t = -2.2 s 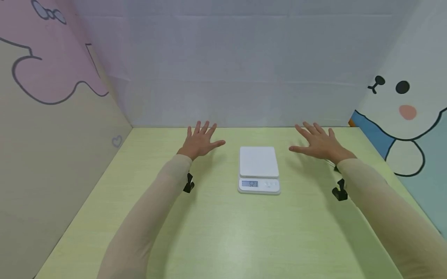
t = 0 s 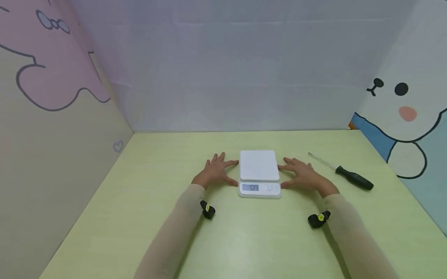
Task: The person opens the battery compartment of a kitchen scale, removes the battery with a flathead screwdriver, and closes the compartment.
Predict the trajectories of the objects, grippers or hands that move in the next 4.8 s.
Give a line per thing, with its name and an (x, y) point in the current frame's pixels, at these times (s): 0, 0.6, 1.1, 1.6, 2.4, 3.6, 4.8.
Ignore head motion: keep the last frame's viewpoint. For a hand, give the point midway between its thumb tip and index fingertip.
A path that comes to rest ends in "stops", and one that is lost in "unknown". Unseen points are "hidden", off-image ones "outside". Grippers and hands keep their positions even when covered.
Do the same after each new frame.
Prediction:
white digital kitchen scale: (259, 174) (259, 174) (260, 173) (261, 168) (261, 158) (260, 152) (260, 150)
left hand: (237, 172) (237, 173) (237, 173) (237, 168) (236, 160) (237, 151) (238, 150)

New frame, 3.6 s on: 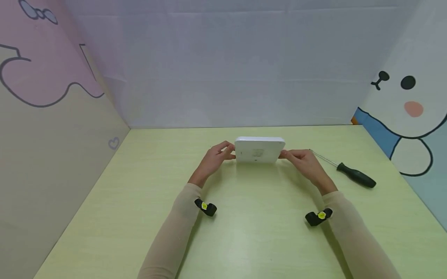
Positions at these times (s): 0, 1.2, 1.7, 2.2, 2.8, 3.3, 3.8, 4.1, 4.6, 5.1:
white digital kitchen scale: (259, 150) (260, 147) (260, 148) (260, 148) (260, 150) (259, 154) (259, 158) (260, 161) stops
small white battery cover: hidden (247, 149) (248, 149) (248, 149) (248, 150) (247, 153) (247, 157) (248, 159) stops
left hand: (235, 148) (236, 147) (237, 149) (237, 149) (237, 150) (237, 155) (238, 159) (238, 161) stops
right hand: (279, 154) (279, 152) (280, 151) (280, 151) (280, 153) (279, 156) (279, 159) (278, 161) stops

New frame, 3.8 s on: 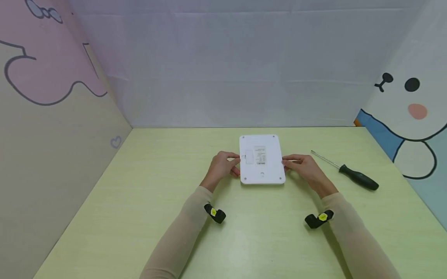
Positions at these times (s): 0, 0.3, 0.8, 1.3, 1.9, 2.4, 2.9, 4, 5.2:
small white battery cover: (249, 157) (250, 159) (249, 161) (249, 162) (249, 161) (249, 161) (249, 162) (251, 167) (259, 172)
left hand: (240, 159) (239, 161) (239, 164) (239, 164) (236, 153) (241, 140) (243, 143) (230, 152) (231, 163)
right hand: (281, 160) (280, 162) (280, 164) (280, 164) (281, 170) (281, 184) (282, 187) (285, 175) (287, 167)

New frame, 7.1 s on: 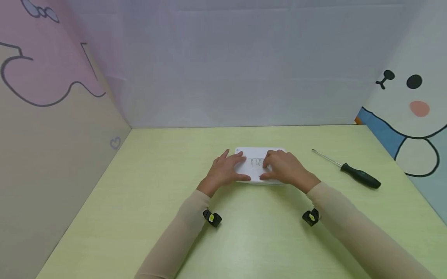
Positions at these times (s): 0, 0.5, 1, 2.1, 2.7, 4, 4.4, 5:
small white battery cover: (260, 172) (259, 172) (259, 171) (259, 170) (259, 171) (303, 172) stops
right hand: (262, 175) (262, 174) (262, 174) (263, 174) (264, 174) (308, 176) (308, 178) (315, 174)

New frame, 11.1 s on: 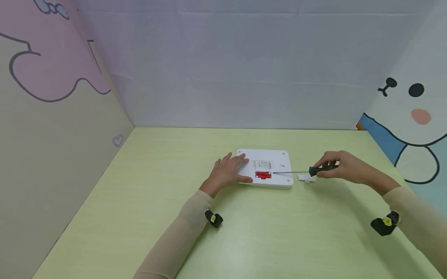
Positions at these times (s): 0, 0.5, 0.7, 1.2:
dark-handled flathead screwdriver: (309, 171) (304, 165) (303, 164) (308, 171)

